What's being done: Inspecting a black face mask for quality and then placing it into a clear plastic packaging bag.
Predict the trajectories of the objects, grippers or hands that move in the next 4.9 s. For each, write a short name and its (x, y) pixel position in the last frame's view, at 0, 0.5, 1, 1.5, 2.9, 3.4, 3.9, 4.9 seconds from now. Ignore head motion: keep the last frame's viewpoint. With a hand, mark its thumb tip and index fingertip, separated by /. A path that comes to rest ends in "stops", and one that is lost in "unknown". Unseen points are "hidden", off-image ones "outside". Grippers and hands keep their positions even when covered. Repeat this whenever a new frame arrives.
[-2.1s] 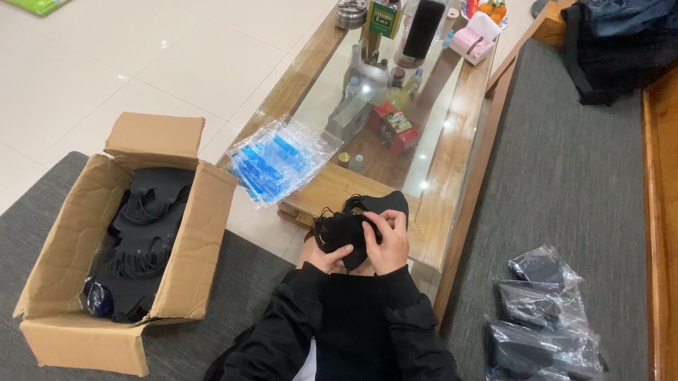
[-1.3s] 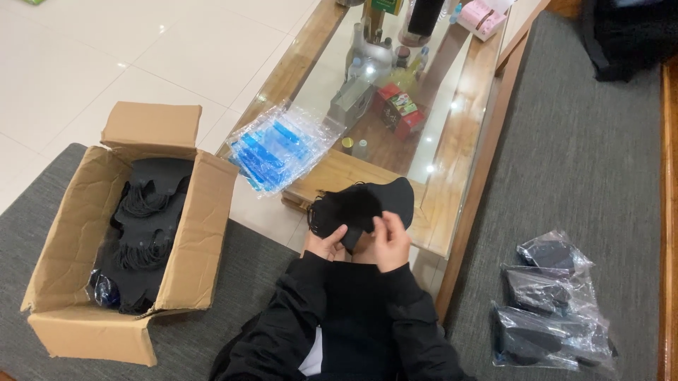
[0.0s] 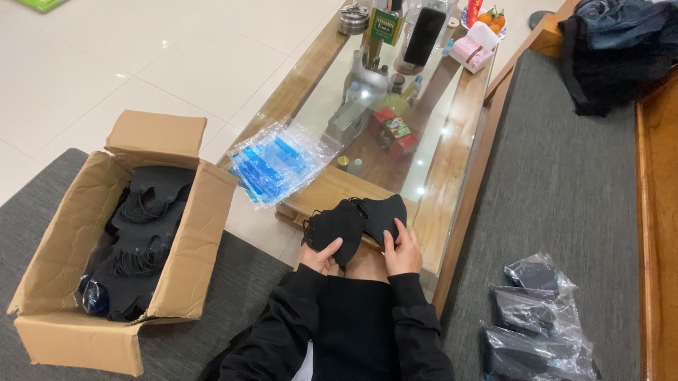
black face mask: hidden hidden (348, 237) (346, 227) (386, 210) stops
left hand: (341, 240)/(330, 227) (346, 240)/(334, 229) (358, 245)/(346, 236) (355, 238)/(340, 235) (342, 237)/(334, 226) (341, 235)/(335, 227) (341, 241)/(335, 230) (354, 246)/(344, 241)
right hand: (387, 231)/(395, 220) (393, 230)/(399, 218) (362, 232)/(366, 217) (352, 244)/(357, 240) (389, 227)/(398, 216) (387, 228)/(397, 216) (373, 231)/(384, 216) (364, 231)/(365, 220)

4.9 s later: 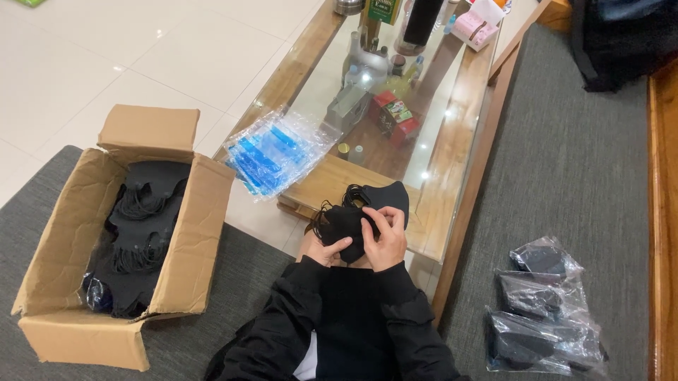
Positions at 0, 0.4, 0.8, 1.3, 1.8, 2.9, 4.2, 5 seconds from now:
small bunch of black face masks: (341, 230) (330, 225) (331, 225) (326, 212) (334, 216) (341, 219) (336, 226) (322, 211)
black face mask: (346, 225) (342, 215) (351, 212) (387, 201) (383, 202) (386, 200) (386, 200) hidden
black face mask: hidden hidden hidden hidden hidden hidden (347, 217) (384, 198)
left hand: (355, 236)/(344, 231) (344, 231)/(335, 225) (342, 231)/(335, 223) (332, 225)/(328, 214) (341, 229)/(332, 216) (343, 234)/(334, 230) (346, 236)/(340, 228) (332, 224)/(326, 220)
right hand: (363, 220)/(364, 209) (350, 235)/(355, 226) (363, 227)/(361, 222) (398, 214)/(409, 206) (394, 217)/(404, 203) (385, 216)/(389, 206) (355, 228)/(361, 223) (397, 212)/(399, 213)

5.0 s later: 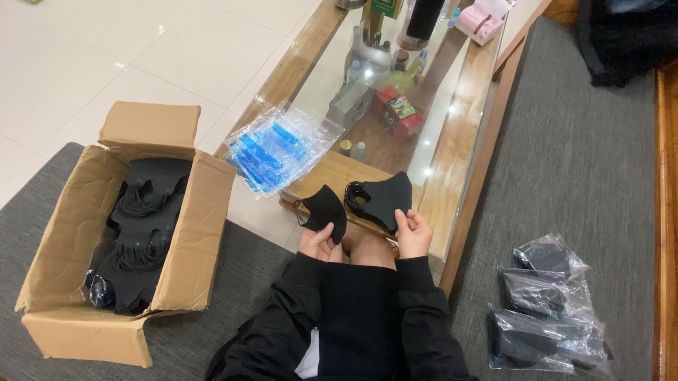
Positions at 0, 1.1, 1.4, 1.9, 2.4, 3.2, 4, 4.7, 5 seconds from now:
stack of black face masks: (381, 201) (381, 201) (381, 201) (381, 201) (381, 201) (384, 203) (394, 206) stops
small bunch of black face masks: (324, 211) (339, 217) (339, 217) (341, 218) (339, 223) hidden hidden hidden hidden
left hand: (334, 224)/(329, 220) (348, 229)/(338, 225) (349, 230)/(338, 226) (348, 231)/(340, 224) (346, 232)/(338, 223) (334, 223)/(333, 213) (376, 209)/(389, 183) (383, 217)/(390, 192) (385, 217)/(392, 192)
right hand: (400, 212)/(402, 213) (390, 217)/(398, 205) (388, 218)/(397, 205) (385, 221)/(392, 207) (360, 230)/(353, 224) (387, 217)/(416, 203) (388, 214)/(402, 200) (395, 223)/(404, 202) (395, 223)/(406, 199)

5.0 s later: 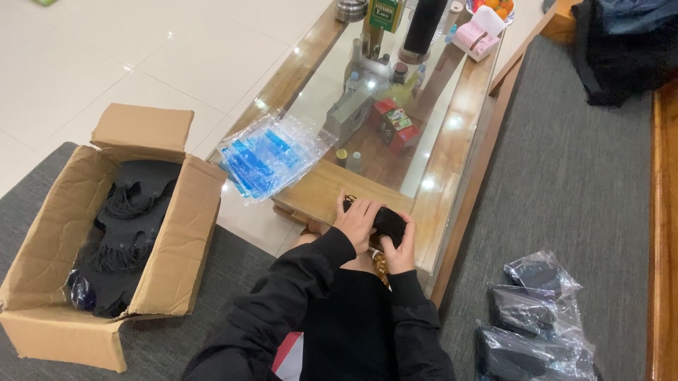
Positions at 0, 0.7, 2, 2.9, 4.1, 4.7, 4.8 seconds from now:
stack of black face masks: (386, 222) (386, 224) (355, 248) (369, 253) (364, 254) (395, 248) (398, 243)
clear plastic bag with blue strip: hidden hidden hidden (278, 148) (321, 176) (336, 192) (336, 193)
left hand: (374, 229)/(382, 205) (373, 228)/(390, 204) (350, 248)/(340, 233) (312, 184)/(300, 157) (336, 208)/(332, 192) (356, 211)/(348, 210) (351, 208)/(347, 212)
right hand: (383, 236)/(395, 212) (388, 234)/(393, 215) (360, 258)/(372, 241) (375, 258)/(377, 253) (371, 260)/(372, 252) (399, 249)/(405, 245) (404, 248)/(411, 245)

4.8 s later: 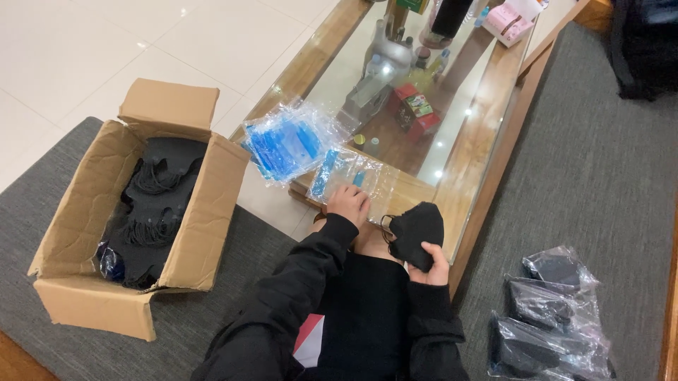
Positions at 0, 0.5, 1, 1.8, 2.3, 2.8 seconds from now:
stack of black face masks: (416, 234) (394, 217) (394, 226) (387, 232) (384, 228) (371, 220)
clear plastic bag with blue strip: (354, 181) (355, 178) (371, 181) (370, 204) (373, 214) (375, 220)
left hand: (369, 197)/(364, 201) (365, 198)/(365, 198) (378, 211)/(378, 208) (375, 224)/(362, 203) (383, 239)/(376, 219) (378, 244)/(380, 232)
right hand: (423, 238)/(429, 236) (402, 218)/(412, 212) (401, 225)/(409, 216) (400, 222)/(403, 222) (409, 216)/(404, 218) (393, 237)/(391, 217)

